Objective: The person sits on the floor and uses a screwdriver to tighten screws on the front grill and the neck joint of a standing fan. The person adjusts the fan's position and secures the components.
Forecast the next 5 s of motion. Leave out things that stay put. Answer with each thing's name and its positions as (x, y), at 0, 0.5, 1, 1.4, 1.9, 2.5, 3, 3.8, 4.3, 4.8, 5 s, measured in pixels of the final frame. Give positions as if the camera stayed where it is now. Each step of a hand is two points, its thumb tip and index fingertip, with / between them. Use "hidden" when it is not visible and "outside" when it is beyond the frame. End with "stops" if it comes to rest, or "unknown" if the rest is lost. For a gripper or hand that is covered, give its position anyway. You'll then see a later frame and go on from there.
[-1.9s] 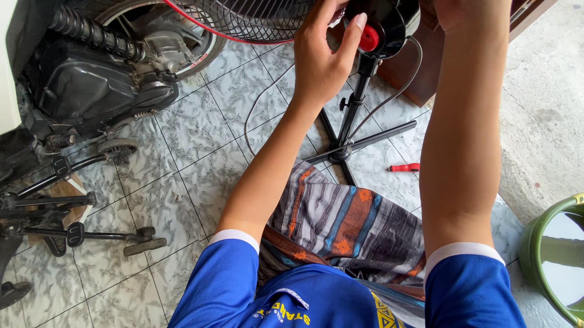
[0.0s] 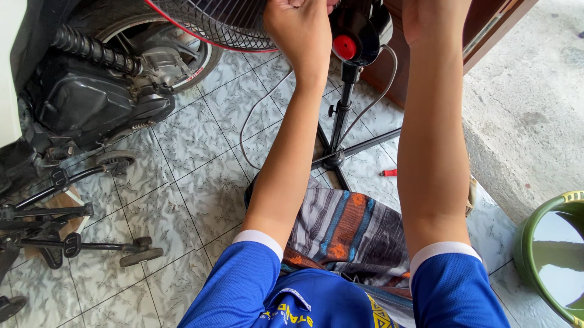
black standing fan with red-rimmed grill: (352, 42) (352, 41) (357, 41) (356, 45) (358, 44) (350, 40) (354, 40) (358, 41) (358, 41) (324, 34) (302, 39)
metal screwdriver shaft: hidden hidden hidden (444, 12) (516, 13) (509, 15) (520, 14) (528, 20) (523, 21) (470, 60) (479, 72)
left hand: outside/(321, 4) outside outside outside/(333, 1) outside outside outside outside (381, 120)/(388, 113) (420, 129)/(419, 124) (450, 116)/(444, 117)

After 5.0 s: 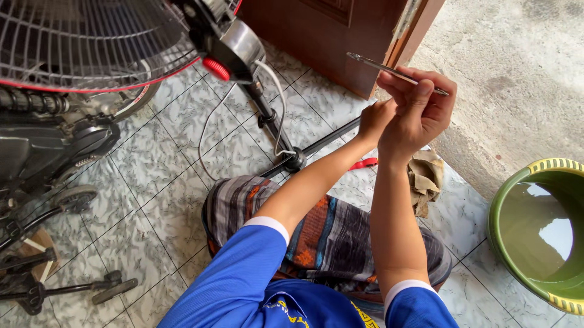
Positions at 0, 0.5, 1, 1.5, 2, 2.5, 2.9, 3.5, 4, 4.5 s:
black standing fan with red-rimmed grill: (228, 56) (242, 61) (239, 65) (239, 65) (245, 64) (250, 65) (255, 63) stops
metal screwdriver shaft: (397, 74) (411, 71) (368, 51) outside outside (248, 5) (212, 14) (231, 48) (193, 54) (161, 41)
left hand: (407, 108)/(402, 109) (399, 98)/(397, 93) (313, 153)/(323, 144) (202, 106)/(200, 92) (259, 83)/(199, 35) (276, 79)/(210, 27) (271, 75)/(213, 28) (278, 79)/(213, 30) (275, 78)/(213, 30) (267, 75)/(212, 28)
right hand: (431, 83)/(421, 78) (441, 83)/(432, 77) (404, 66)/(394, 51) outside outside (250, 4)/outside (228, 26)/(210, 17) (246, 77)/(255, 44) (195, 64)/(209, 47) (169, 68)/(180, 55)

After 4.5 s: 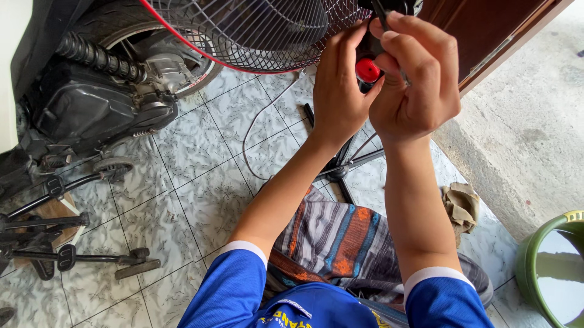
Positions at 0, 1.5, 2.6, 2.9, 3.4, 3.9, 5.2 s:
metal screwdriver shaft: (385, 22) hidden hidden (445, 24) (450, 18) (454, 13) hidden
left hand: (388, 73)/(363, 22) (402, 75)/(360, 23) (394, 74)/(362, 21) (399, 73)/(363, 20) stops

